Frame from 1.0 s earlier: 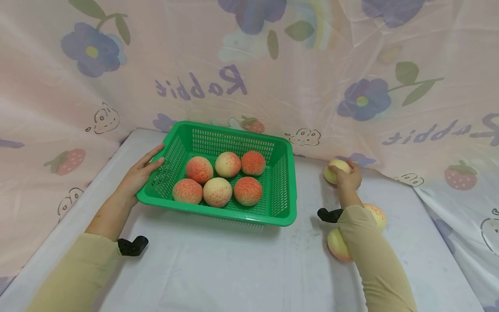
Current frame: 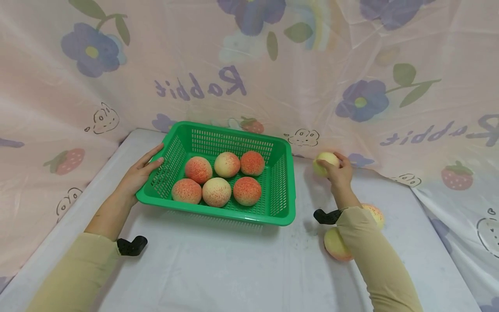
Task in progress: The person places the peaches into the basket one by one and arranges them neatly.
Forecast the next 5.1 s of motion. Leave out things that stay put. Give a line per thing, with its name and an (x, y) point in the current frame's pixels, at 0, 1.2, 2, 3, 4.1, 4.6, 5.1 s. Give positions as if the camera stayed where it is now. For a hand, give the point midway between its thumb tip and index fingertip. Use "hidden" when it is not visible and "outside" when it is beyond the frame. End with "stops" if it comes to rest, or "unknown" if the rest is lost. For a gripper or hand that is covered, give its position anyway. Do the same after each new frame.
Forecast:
pale yellow peach: (326, 165) (307, 155) (295, 147) (268, 141) (242, 143) (230, 140) (221, 141)
right hand: (331, 156) (311, 145) (297, 138) (270, 132) (241, 133) (230, 130) (219, 130)

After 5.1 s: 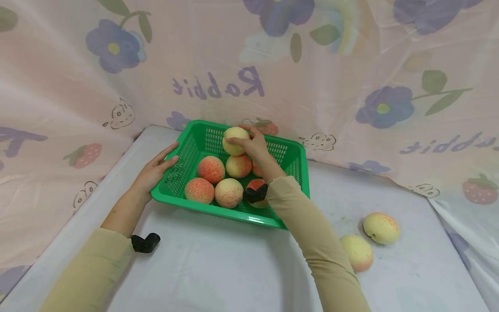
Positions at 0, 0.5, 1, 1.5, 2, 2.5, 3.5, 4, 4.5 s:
pale yellow peach: (235, 141) (225, 141) (212, 145) (212, 146) (215, 148) (222, 153) stops
right hand: (235, 131) (222, 132) (221, 140) (219, 138) (223, 141) (231, 148) (267, 158) (281, 163) (298, 166)

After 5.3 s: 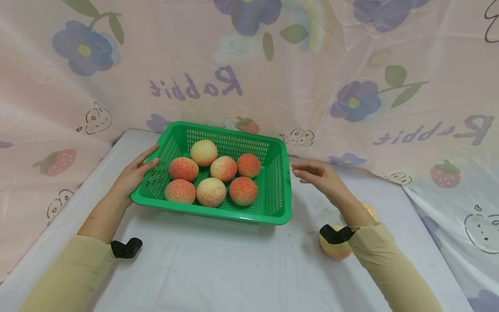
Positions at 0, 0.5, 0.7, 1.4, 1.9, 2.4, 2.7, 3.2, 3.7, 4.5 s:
yellow peach with red speckles: (369, 213) (369, 213) (369, 213) (369, 213) (369, 213) (369, 213) (369, 213) (359, 216) (350, 212) (325, 185)
right hand: (296, 170) (310, 174) (316, 176) (339, 183) (353, 188) (358, 193) (360, 199) (361, 208) (352, 204) (327, 178)

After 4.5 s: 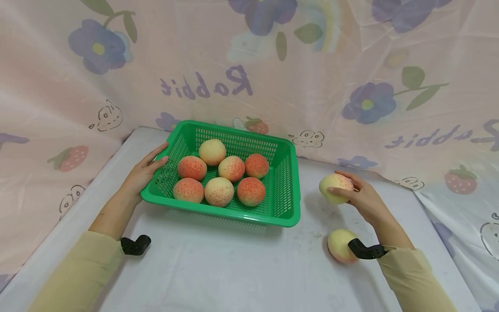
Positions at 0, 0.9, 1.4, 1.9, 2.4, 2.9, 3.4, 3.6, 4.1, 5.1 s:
yellow peach with red speckles: (336, 188) (308, 166) (287, 165) (274, 167) (269, 178) (264, 187) stops
right hand: (337, 180) (305, 158) (284, 158) (270, 162) (267, 169) (269, 174) (284, 174) (288, 175) (307, 180) (345, 221)

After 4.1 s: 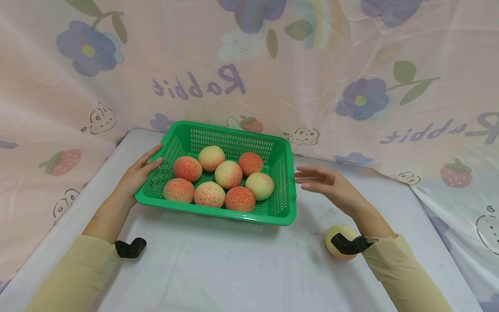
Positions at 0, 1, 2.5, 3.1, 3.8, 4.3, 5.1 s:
yellow peach with pink blush: (342, 243) (342, 243) (332, 235) (324, 213) (317, 196) (302, 183) (279, 163)
right hand: (302, 178) (341, 218) (334, 228) (327, 207) (320, 191) (305, 177) (281, 156)

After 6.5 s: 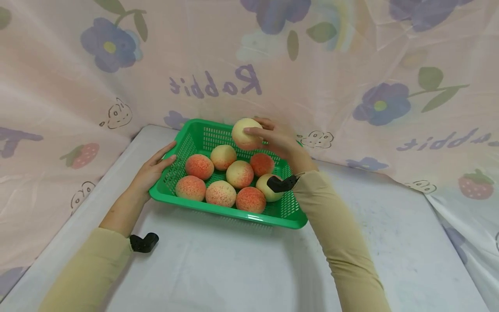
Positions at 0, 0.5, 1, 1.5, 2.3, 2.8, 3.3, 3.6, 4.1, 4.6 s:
yellow peach with pink blush: (247, 134) (228, 130) (212, 131) (201, 134) (206, 141) (207, 142) (206, 143) (206, 143) (210, 145) (210, 145)
right hand: (249, 124) (228, 119) (212, 123) (202, 125) (206, 133) (208, 133) (210, 135) (210, 136) (220, 134) (238, 134)

